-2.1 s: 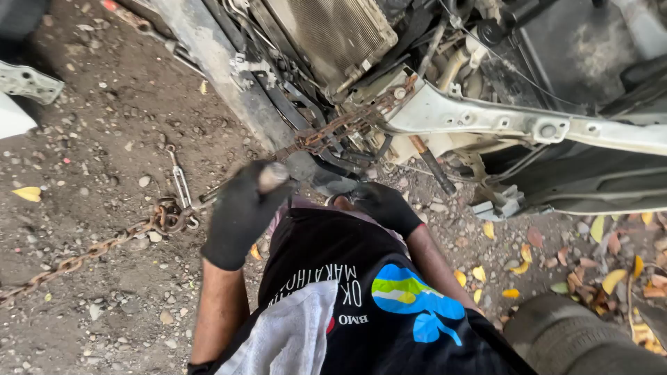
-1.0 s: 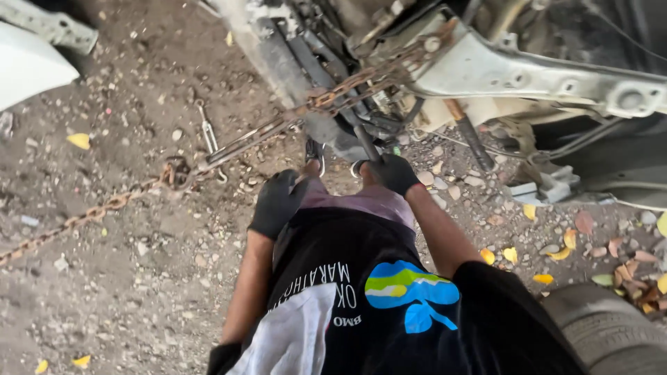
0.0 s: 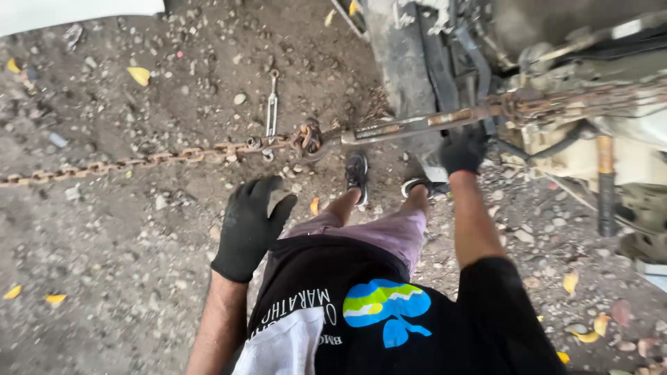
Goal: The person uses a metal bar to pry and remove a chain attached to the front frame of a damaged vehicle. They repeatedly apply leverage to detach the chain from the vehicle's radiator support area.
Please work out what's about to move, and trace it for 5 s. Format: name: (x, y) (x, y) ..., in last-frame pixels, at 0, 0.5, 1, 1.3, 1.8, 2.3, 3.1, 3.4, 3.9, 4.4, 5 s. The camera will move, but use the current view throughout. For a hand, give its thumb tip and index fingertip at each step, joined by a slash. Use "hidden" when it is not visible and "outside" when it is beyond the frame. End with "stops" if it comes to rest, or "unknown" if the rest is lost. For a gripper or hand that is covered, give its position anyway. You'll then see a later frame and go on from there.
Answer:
large rusty turnbuckle: (415, 125) (406, 155) (404, 141) (396, 142) (403, 139) (409, 148) (394, 153) (403, 146) (402, 150) (412, 149) (409, 150)
long rusty chain: (135, 162) (136, 175) (160, 160) (142, 162) (139, 148) (81, 167) (143, 178) (154, 175) (149, 179) (147, 182) (142, 158)
left hand: (292, 200)/(277, 180) (341, 184)/(325, 134) (325, 148)/(331, 141) (321, 150)/(326, 140) (321, 150)/(318, 133) (331, 156)/(331, 144) (329, 163)/(329, 149) (329, 166)/(324, 150) (335, 166)/(328, 150) (330, 167)/(326, 155) (327, 155)/(326, 144)
right hand: (449, 136)/(466, 123) (390, 156)/(403, 112) (396, 135)/(396, 121) (376, 154)/(383, 126) (398, 154)/(405, 135) (408, 156)/(419, 133) (402, 151)/(403, 141) (401, 147)/(402, 140) (395, 157)/(398, 133) (399, 149)/(396, 127) (399, 157)/(407, 146)

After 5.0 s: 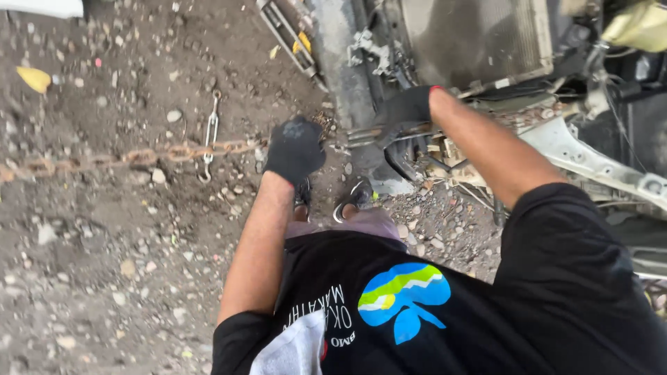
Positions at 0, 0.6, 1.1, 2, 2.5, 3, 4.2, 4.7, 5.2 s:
large rusty turnbuckle: (388, 133) (381, 132) (378, 137) (376, 131) (380, 132) (381, 130) (376, 134) (379, 132) (383, 148)
long rusty chain: (130, 158) (127, 161) (128, 155) (156, 155) (161, 148) (146, 150) (96, 151) (111, 169) (101, 211)
left hand: (318, 147)/(316, 138) (310, 151)/(308, 146) (312, 149)/(311, 141) (315, 147)/(312, 140) (314, 147)/(313, 137) (314, 144)/(310, 134) (311, 143)/(312, 137) (310, 155)/(308, 145) (315, 172)/(305, 161)
right hand: (378, 143)/(378, 139) (369, 144)/(376, 132) (372, 155)/(379, 157) (363, 131)/(368, 125) (367, 135)/(369, 124) (370, 145)/(368, 127) (373, 129)/(375, 119) (378, 169)/(381, 154) (415, 146)/(394, 130)

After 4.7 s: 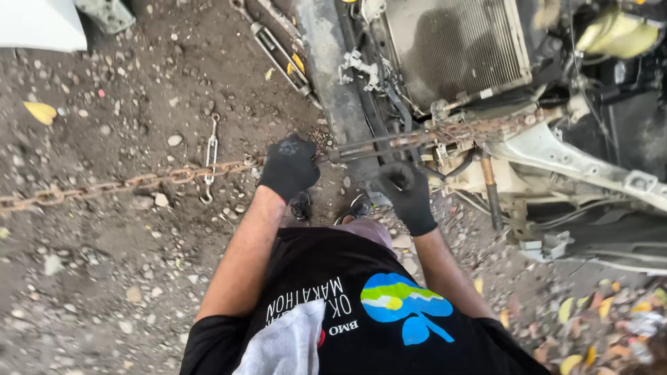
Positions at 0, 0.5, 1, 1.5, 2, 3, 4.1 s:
large rusty turnbuckle: (377, 147) (382, 161) (392, 172) (390, 169) (400, 172) (399, 179) (391, 188)
long rusty chain: (130, 184) (123, 221) (142, 254) (147, 233) (166, 242) hidden (193, 233)
left hand: (314, 169)/(312, 160) (318, 185)/(309, 175) (346, 188)/(339, 179) (342, 194)/(336, 186) (345, 198)/(337, 184) (338, 208)/(326, 197) (326, 215)/(317, 203)
right hand: (377, 181)/(380, 167) (412, 159)/(391, 144) (411, 151)/(395, 157) (398, 156)/(385, 160) (393, 164)/(390, 172) (431, 177)/(417, 161) (428, 180)/(418, 151)

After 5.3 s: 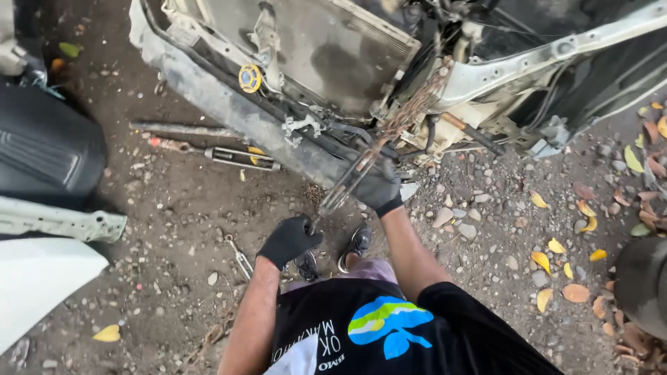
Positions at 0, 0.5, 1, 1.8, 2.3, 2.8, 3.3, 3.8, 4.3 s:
long rusty chain: (212, 335) (194, 363) (181, 365) (214, 329) (203, 337) (181, 369) outside (179, 369) (194, 350)
right hand: (371, 162)/(351, 157) (354, 159)/(342, 161) (350, 167)/(339, 154) (349, 165)/(342, 166) (364, 173)/(339, 168) (343, 166)/(340, 172) (355, 174)/(336, 164) (342, 162)/(343, 170) (340, 163)/(335, 166)

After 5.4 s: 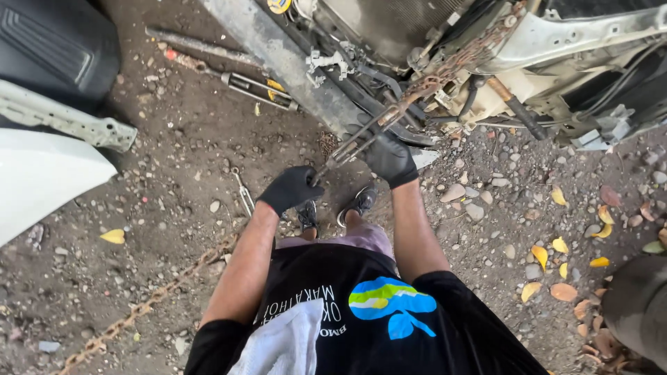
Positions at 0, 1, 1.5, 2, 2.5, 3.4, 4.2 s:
long rusty chain: (151, 302) (172, 288) (145, 305) (142, 303) (146, 313) (139, 309) (160, 299)
right hand: (374, 131)/(358, 119) (369, 126)/(362, 133) (369, 137)/(357, 138) (371, 140)/(355, 128) (362, 127)/(354, 131) (371, 118)/(368, 125) (370, 135)/(358, 134)

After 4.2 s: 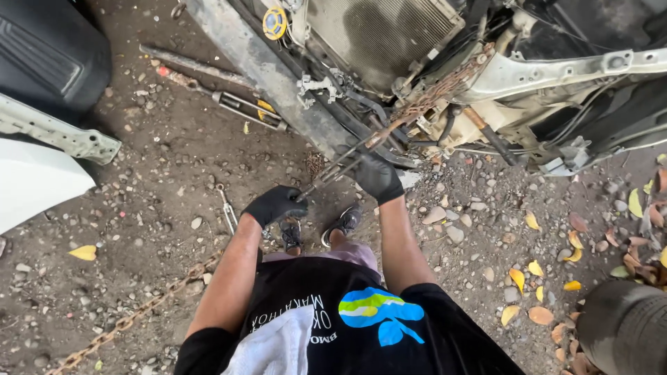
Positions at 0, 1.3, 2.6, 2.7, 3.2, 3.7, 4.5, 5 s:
large rusty turnbuckle: (349, 159) (355, 154) (351, 167) (352, 165) (354, 161) (356, 159) (362, 146) (358, 151)
long rusty chain: (138, 315) (115, 325) (161, 305) (173, 302) hidden hidden (111, 337) (151, 305)
left hand: (304, 212)/(302, 206) (302, 211)/(303, 203) (304, 222)/(301, 215) (302, 221)/(303, 217) (305, 215)/(307, 216) (308, 212)/(311, 209) (308, 202)/(310, 198) (314, 196)/(316, 183)
right hand: (355, 151)/(344, 150) (366, 153)/(353, 142) (353, 151)/(349, 158) (353, 155)/(350, 153) (354, 145)/(357, 156) (353, 143)/(353, 153) (352, 147)/(344, 141) (357, 136)/(359, 142)

